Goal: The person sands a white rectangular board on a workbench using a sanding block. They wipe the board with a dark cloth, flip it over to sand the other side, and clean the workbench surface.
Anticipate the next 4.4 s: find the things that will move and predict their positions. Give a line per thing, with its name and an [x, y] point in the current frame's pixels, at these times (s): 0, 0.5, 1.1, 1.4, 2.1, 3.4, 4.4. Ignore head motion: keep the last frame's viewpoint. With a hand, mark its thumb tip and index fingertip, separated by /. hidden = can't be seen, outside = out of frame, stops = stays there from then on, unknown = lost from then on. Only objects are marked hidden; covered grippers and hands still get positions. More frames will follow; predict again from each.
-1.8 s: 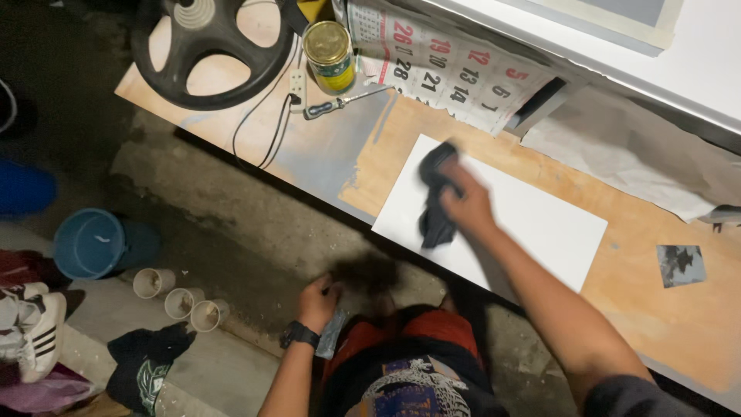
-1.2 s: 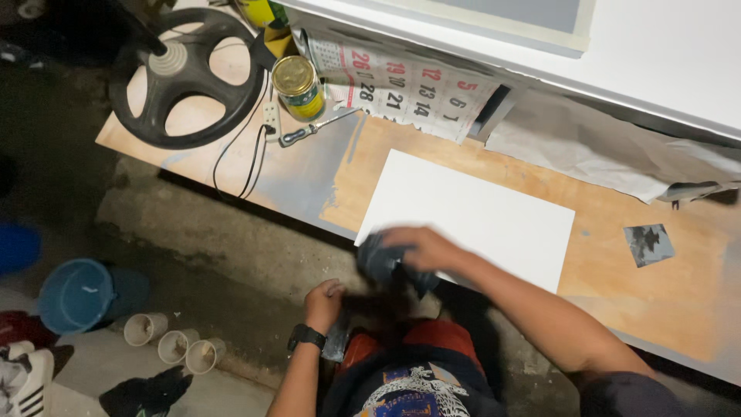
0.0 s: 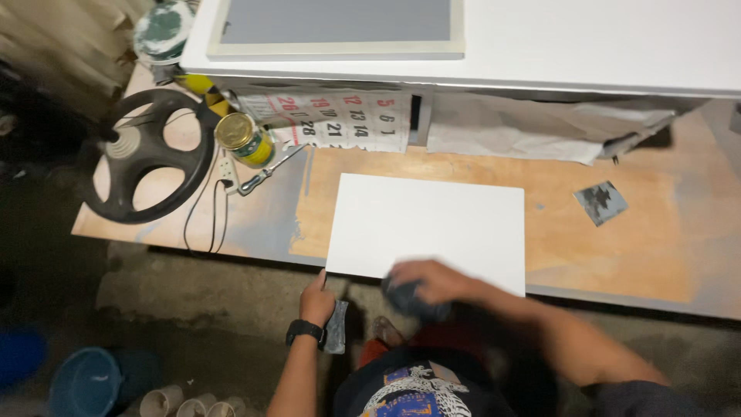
dark cloth: [411, 297] [394, 268] [397, 257] [474, 232] [517, 286] [434, 283] [605, 238]
gray folded sandpaper: [336, 328] [340, 331] [339, 329] [342, 333] [347, 334] [366, 351] [434, 309]
left hand: [328, 296]/[324, 275] [343, 289]/[322, 280] [345, 291]/[322, 281] [351, 295]/[325, 283] [349, 293]/[323, 282] [368, 312]/[369, 317] [448, 266]/[449, 270]
right hand: [415, 297]/[392, 286] [410, 292]/[392, 276] [420, 284]/[400, 269] [490, 240]/[474, 214] [529, 282]/[508, 259] [441, 274]/[425, 259] [648, 203]/[642, 202]

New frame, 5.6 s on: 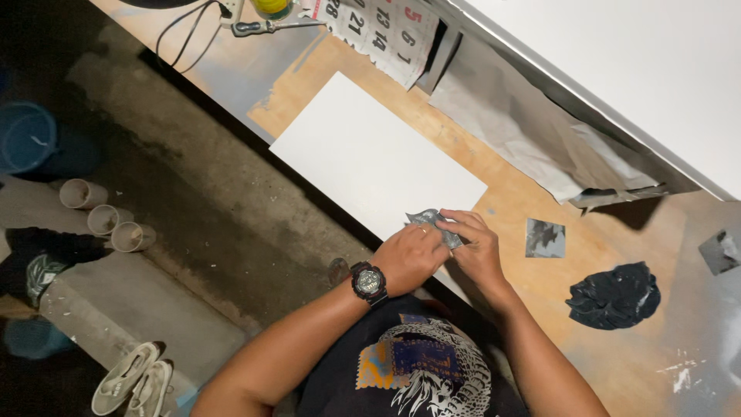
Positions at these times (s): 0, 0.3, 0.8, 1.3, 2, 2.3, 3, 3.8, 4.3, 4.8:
gray folded sandpaper: [435, 227] [408, 234] [383, 236] [410, 264] [471, 261] [468, 254] [438, 234] [438, 233] [466, 237] [485, 246]
left hand: [446, 255]/[439, 256] [402, 226]/[385, 228] [358, 209]/[368, 216] [389, 241]/[394, 246] [417, 265]/[412, 234] [312, 194]/[288, 190] [319, 178]/[293, 166] [350, 201]/[327, 171] [357, 218]/[341, 192] [413, 270]/[395, 229]
right hand: [442, 241]/[439, 231] [417, 237]/[415, 236] [398, 233]/[391, 237] [420, 260]/[402, 241] [474, 256]/[463, 256] [469, 248]/[459, 249] [437, 227]/[427, 227] [440, 228]/[431, 227] [470, 231]/[459, 228] [490, 241]/[478, 239]

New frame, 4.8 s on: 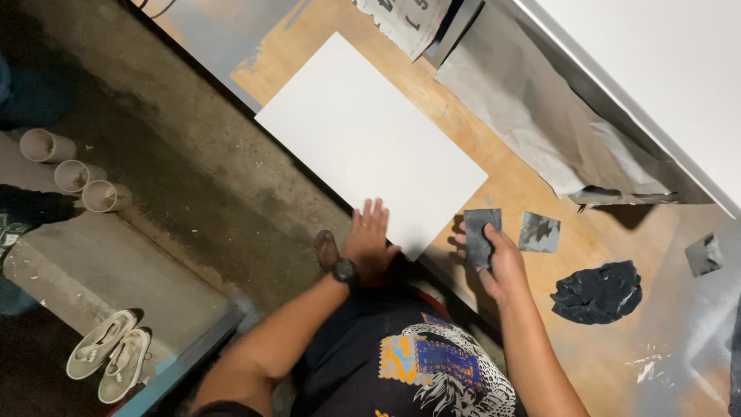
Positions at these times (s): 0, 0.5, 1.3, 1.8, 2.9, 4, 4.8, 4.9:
gray folded sandpaper: [482, 236] [489, 242] [473, 233] [473, 225] [469, 205] [425, 238] [434, 219] [425, 239]
white rectangular board: [372, 145] [372, 145] [373, 147] [376, 147] [373, 130] stops
left hand: [404, 254]/[389, 211] [454, 286]/[461, 271] [391, 225]/[373, 234] [401, 243]/[384, 248] [395, 231]/[376, 229] [406, 258]/[399, 218] stops
right hand: [487, 231]/[475, 228] [490, 237]/[478, 234] [483, 223]/[469, 225] [486, 212]/[470, 212] [479, 209]/[471, 204] [430, 252]/[417, 234] [438, 238]/[431, 218] [431, 248]/[418, 232]

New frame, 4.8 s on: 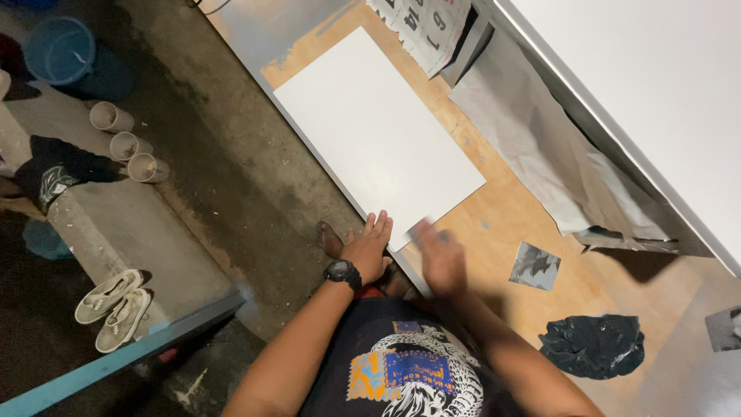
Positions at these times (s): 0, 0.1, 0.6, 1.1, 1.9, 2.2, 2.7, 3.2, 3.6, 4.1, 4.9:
gray folded sandpaper: [423, 232] [410, 249] [403, 248] [423, 230] [438, 221] [436, 223] [412, 240] [414, 233] [407, 247] [442, 219] [425, 222]
right hand: [424, 251]/[419, 229] [415, 259]/[404, 241] [421, 254]/[408, 238] [429, 253]/[418, 232] [423, 231]/[438, 235] [435, 248]/[427, 225] [423, 256]/[407, 238] [427, 255]/[413, 234] [419, 264]/[403, 244] [439, 243]/[433, 218] [427, 250]/[417, 225]

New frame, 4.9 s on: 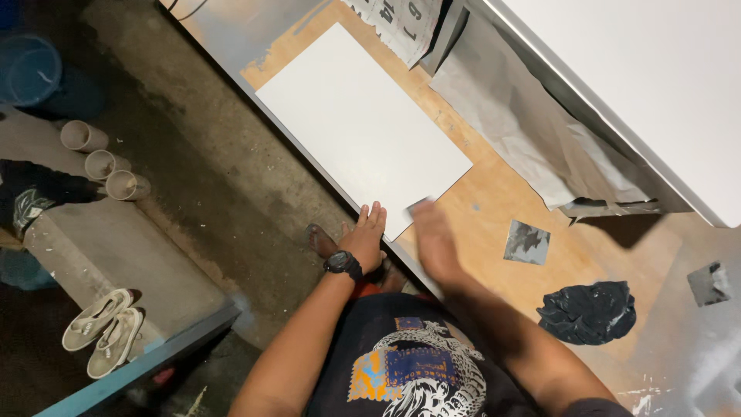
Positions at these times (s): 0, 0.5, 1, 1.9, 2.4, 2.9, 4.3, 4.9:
gray folded sandpaper: [419, 211] [400, 224] [401, 220] [407, 210] [408, 225] [393, 225] [376, 206] [386, 214]
left hand: [385, 261]/[384, 218] [384, 261]/[385, 217] [383, 263]/[384, 219] [381, 264]/[384, 219] [354, 242]/[356, 203] [348, 246]/[355, 202] stops
right hand: [424, 238]/[411, 215] [408, 252]/[394, 229] [411, 231]/[402, 216] [411, 217]/[415, 206] [415, 254]/[397, 232] [405, 251]/[381, 231] [389, 235]/[368, 217] [397, 238]/[377, 220]

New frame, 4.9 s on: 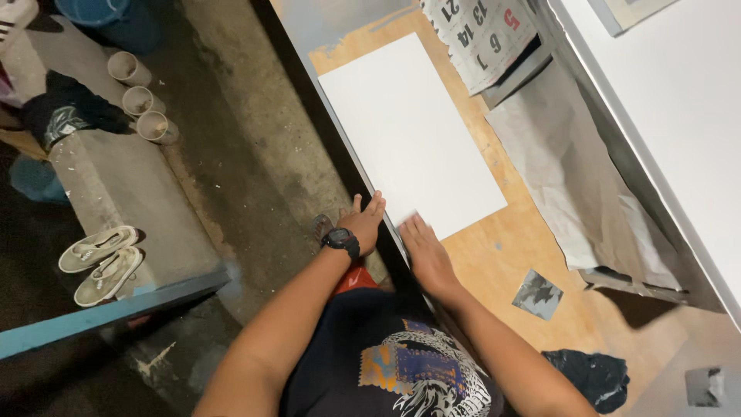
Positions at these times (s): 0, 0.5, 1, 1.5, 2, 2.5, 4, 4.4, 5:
gray folded sandpaper: [411, 225] [418, 234] [412, 232] [409, 227] [416, 238] [414, 231] [411, 222] [418, 232] [416, 199]
left hand: [366, 242]/[385, 205] [368, 245]/[385, 206] [414, 276]/[433, 259] [414, 390]/[501, 374] [382, 237]/[394, 218] [365, 238]/[389, 201] [363, 234]/[389, 197] [365, 230]/[389, 197] [370, 227]/[387, 198]
right hand: [415, 252]/[400, 229] [420, 259]/[404, 236] [412, 259]/[398, 240] [413, 257]/[398, 232] [415, 267]/[403, 236] [419, 262]/[402, 232] [416, 250]/[401, 222] [423, 261]/[409, 233] [422, 232]/[407, 204]

